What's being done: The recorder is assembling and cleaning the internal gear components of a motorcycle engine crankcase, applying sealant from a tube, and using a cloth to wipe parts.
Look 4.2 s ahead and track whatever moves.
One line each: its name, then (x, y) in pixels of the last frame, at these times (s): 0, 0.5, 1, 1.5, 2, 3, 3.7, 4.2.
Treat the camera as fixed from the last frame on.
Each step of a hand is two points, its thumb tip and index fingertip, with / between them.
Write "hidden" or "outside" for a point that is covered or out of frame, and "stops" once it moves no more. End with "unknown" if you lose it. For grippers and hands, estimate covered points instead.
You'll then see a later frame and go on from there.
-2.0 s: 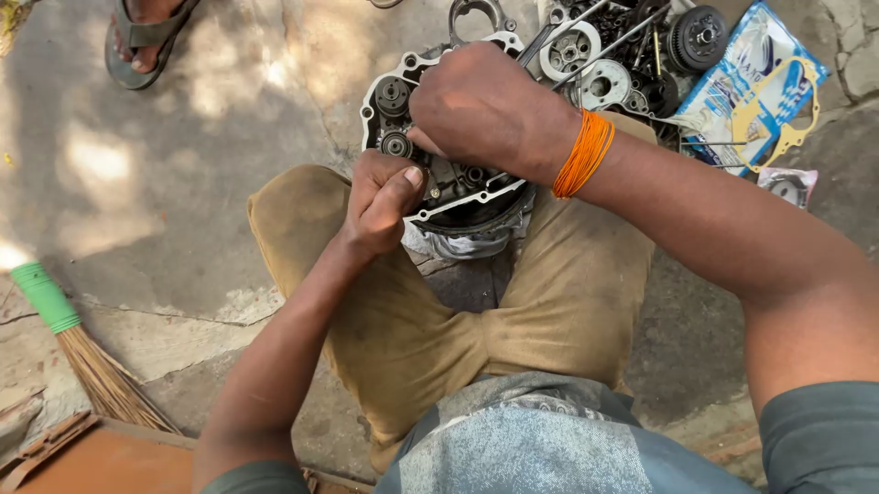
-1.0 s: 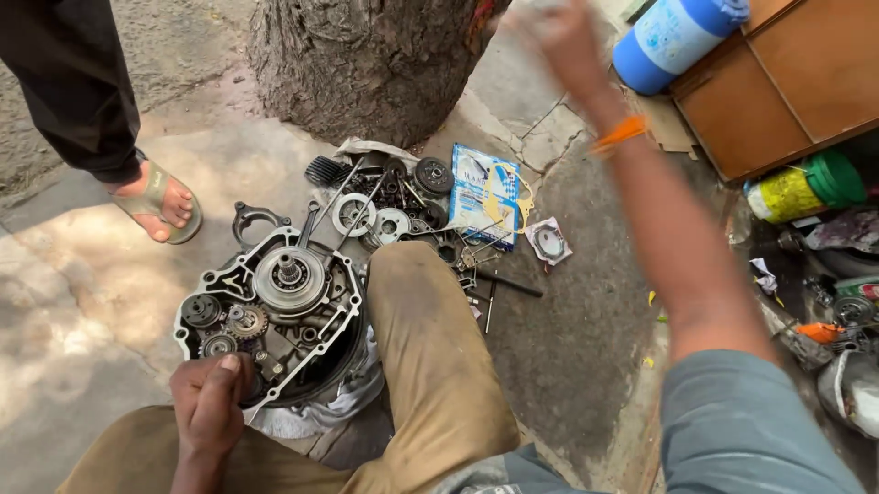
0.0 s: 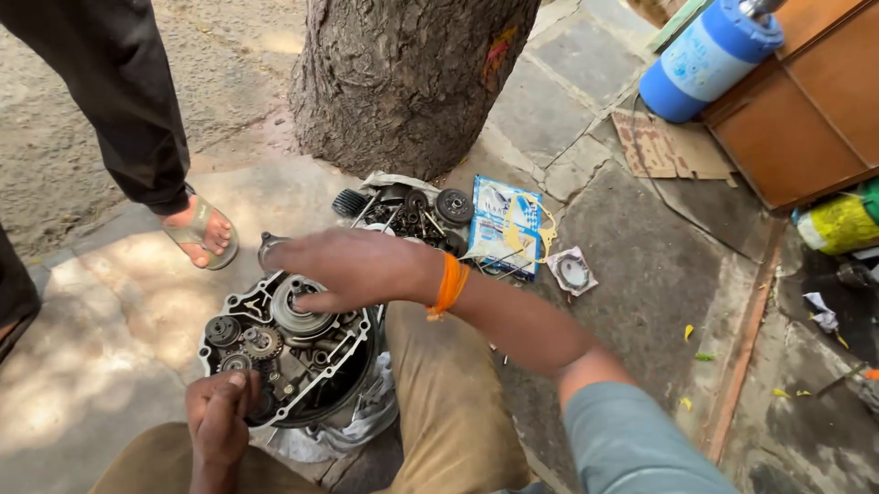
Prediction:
toothed gear shaft: (261, 342) (261, 351) (261, 361) hidden hidden hidden hidden hidden
left hand: (237, 380)/(232, 415) (244, 385)/(237, 420) (258, 374)/(268, 385) (232, 366)/(261, 385) (239, 364)/(263, 396) (235, 364)/(254, 402) (226, 368)/(252, 390) (190, 382)/(237, 403)
right hand: (303, 305)/(267, 258) (496, 39)/(497, 11) (271, 351)/(281, 331) (241, 361)/(259, 340) (252, 361)/(279, 331) (252, 361)/(280, 323) (234, 353)/(280, 324) (217, 358)/(264, 323)

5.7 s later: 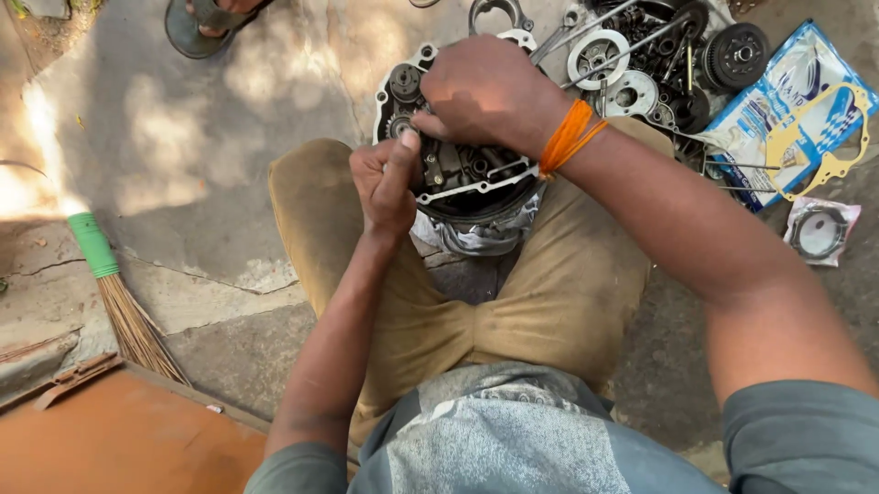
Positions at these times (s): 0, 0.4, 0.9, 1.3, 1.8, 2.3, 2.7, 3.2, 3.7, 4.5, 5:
dark cylindrical shift drum: (405, 82) (405, 82) (405, 82) (405, 82) (405, 82) (405, 82) (407, 99) (407, 97) (404, 97) (384, 92) (384, 92)
left hand: (398, 130)/(400, 179) (412, 135)/(405, 182) (406, 135)/(403, 183) (408, 135)/(404, 180) (409, 135)/(406, 181) (411, 141)/(403, 185) (386, 148)/(392, 183) (388, 150)/(390, 184) (387, 145)/(390, 183) (380, 147)/(387, 183) (382, 149)/(382, 184)
right hand: (423, 117)/(461, 99) (430, 123)/(463, 108) (434, 122)/(463, 99) (429, 122)/(465, 107) (431, 123)/(456, 102) (400, 69)/(431, 60) (408, 101)/(413, 71) (394, 90)/(409, 72) (389, 89)/(417, 70) (412, 124)/(436, 101) (414, 132)/(452, 112)

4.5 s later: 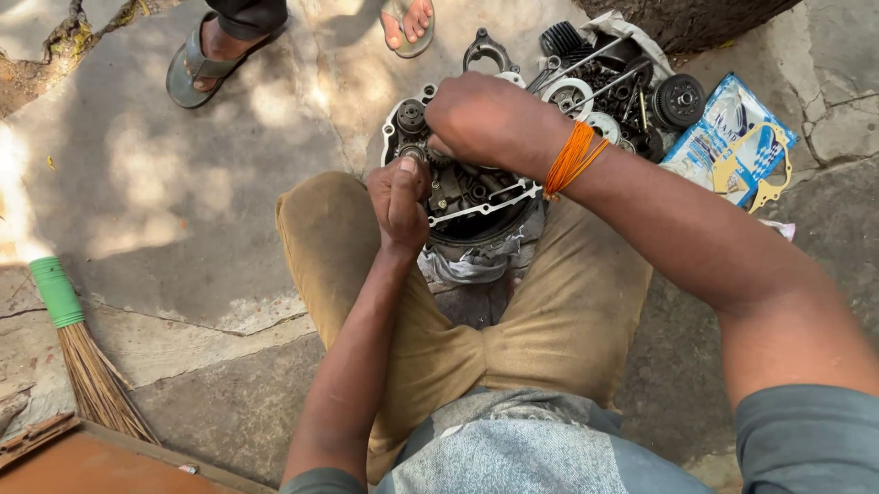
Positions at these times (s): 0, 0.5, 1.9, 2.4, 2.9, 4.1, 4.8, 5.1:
steel connecting rod: (543, 75) (543, 75) hidden hidden (531, 84) (533, 74) (525, 86) (523, 79)
left hand: (407, 164)/(409, 198) (408, 166)/(405, 199) (411, 170)/(399, 199) (405, 164)/(412, 185) (388, 155)/(397, 173) (321, 131)/(325, 85) (420, 121)/(391, 104) (414, 117)/(383, 93)
right hand: (435, 144)/(455, 125) (435, 152)/(468, 135) (441, 131)/(434, 77) (401, 227)/(416, 126) (552, 109)/(553, 83) (539, 103)/(533, 93) (544, 93)/(530, 95) (545, 94)/(532, 97)

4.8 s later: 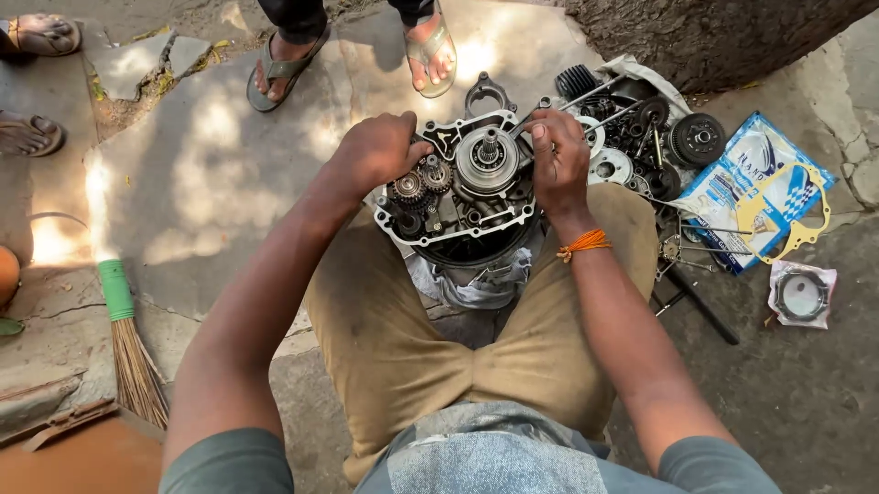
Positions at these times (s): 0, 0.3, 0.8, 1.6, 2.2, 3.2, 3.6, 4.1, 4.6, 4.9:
dark kick-starter shaft with gear: (408, 222) (408, 222) (408, 222) (407, 202) (443, 305) (465, 317) (472, 321) stops
toothed gear shaft: (435, 174) (435, 174) (435, 174) (435, 174) (435, 174) (435, 174) (435, 174) (424, 180) (420, 179) (414, 180)
left hand: (429, 151)/(405, 136) (427, 148)/(401, 126) (430, 143)/(403, 126) (421, 154)/(406, 140) (396, 133)/(384, 132) (390, 140)/(386, 143) (416, 148)/(400, 134) (427, 149)/(401, 136) (424, 147)/(400, 129) (401, 155)/(395, 145)
right hand: (538, 127)/(530, 128) (539, 127)/(532, 130) (531, 141)/(529, 143) (396, 170)/(404, 183) (438, 320)/(456, 317) (431, 298)/(430, 289) (445, 297)/(456, 294) (404, 166)/(435, 157) (402, 174)/(416, 154) (414, 176)/(408, 166)

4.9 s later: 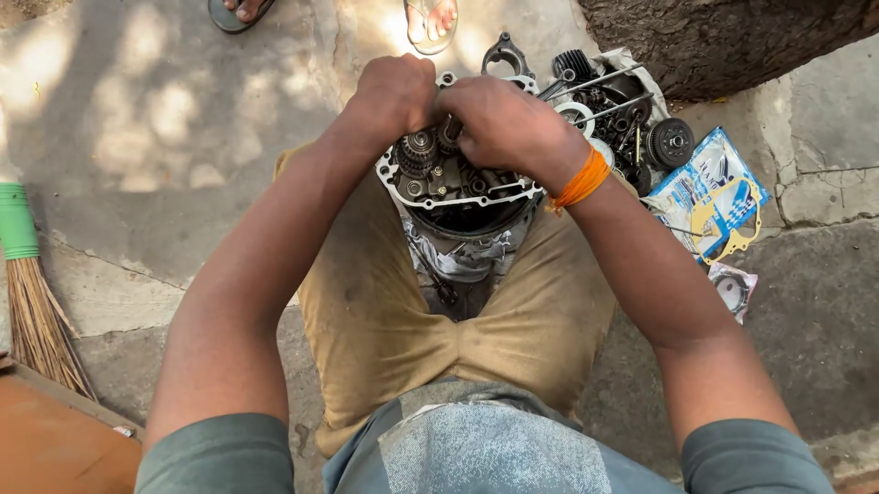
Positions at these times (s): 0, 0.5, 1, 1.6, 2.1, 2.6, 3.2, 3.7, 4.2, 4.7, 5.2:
left hand: (420, 109)/(413, 97) (445, 109)/(424, 97) (454, 111)/(421, 107) (454, 105)/(419, 112) (447, 111)/(430, 87) (447, 115)/(425, 97) (451, 111)/(421, 91) (448, 109)/(421, 86) (447, 108)/(415, 88) stops
right hand: (458, 130)/(452, 117) (463, 143)/(447, 112) (453, 137)/(470, 129) (455, 137)/(459, 125) (463, 132)/(459, 126) (471, 130)/(454, 125) (465, 130)/(462, 121) (458, 136)/(457, 120) (446, 130)/(467, 115) (453, 130)/(444, 118) (459, 130)/(447, 125)

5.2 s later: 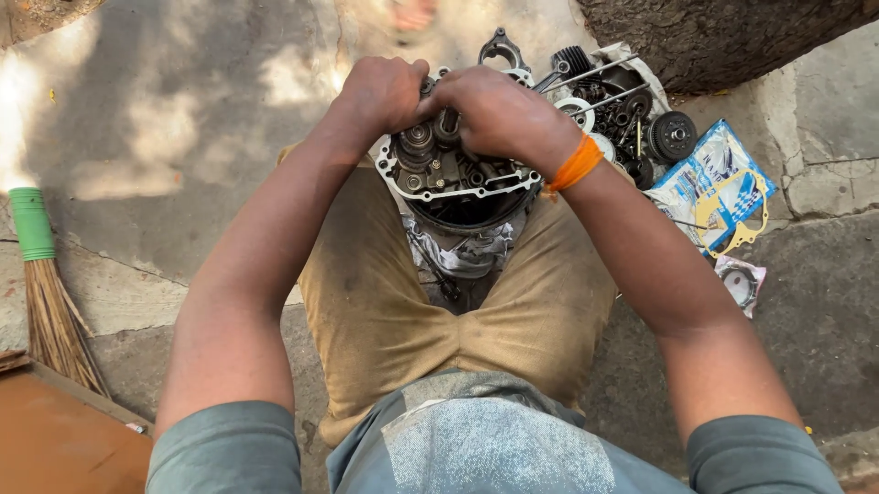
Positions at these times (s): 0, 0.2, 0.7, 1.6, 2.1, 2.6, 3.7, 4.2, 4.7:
left hand: (446, 99)/(409, 79) (445, 97)/(412, 77) (445, 98)/(413, 81) (419, 147)/(410, 121) (421, 148)/(410, 120) (422, 150)/(410, 120) (425, 152)/(411, 116) (424, 150)/(401, 101) (404, 122)/(387, 83)
right hand: (455, 118)/(444, 112) (429, 108)/(465, 96) (436, 114)/(468, 102) (443, 122)/(449, 97) (442, 123)/(461, 99) (437, 119)/(460, 105) (443, 119)/(449, 106) (537, 131)/(527, 107) (462, 281)/(459, 279)

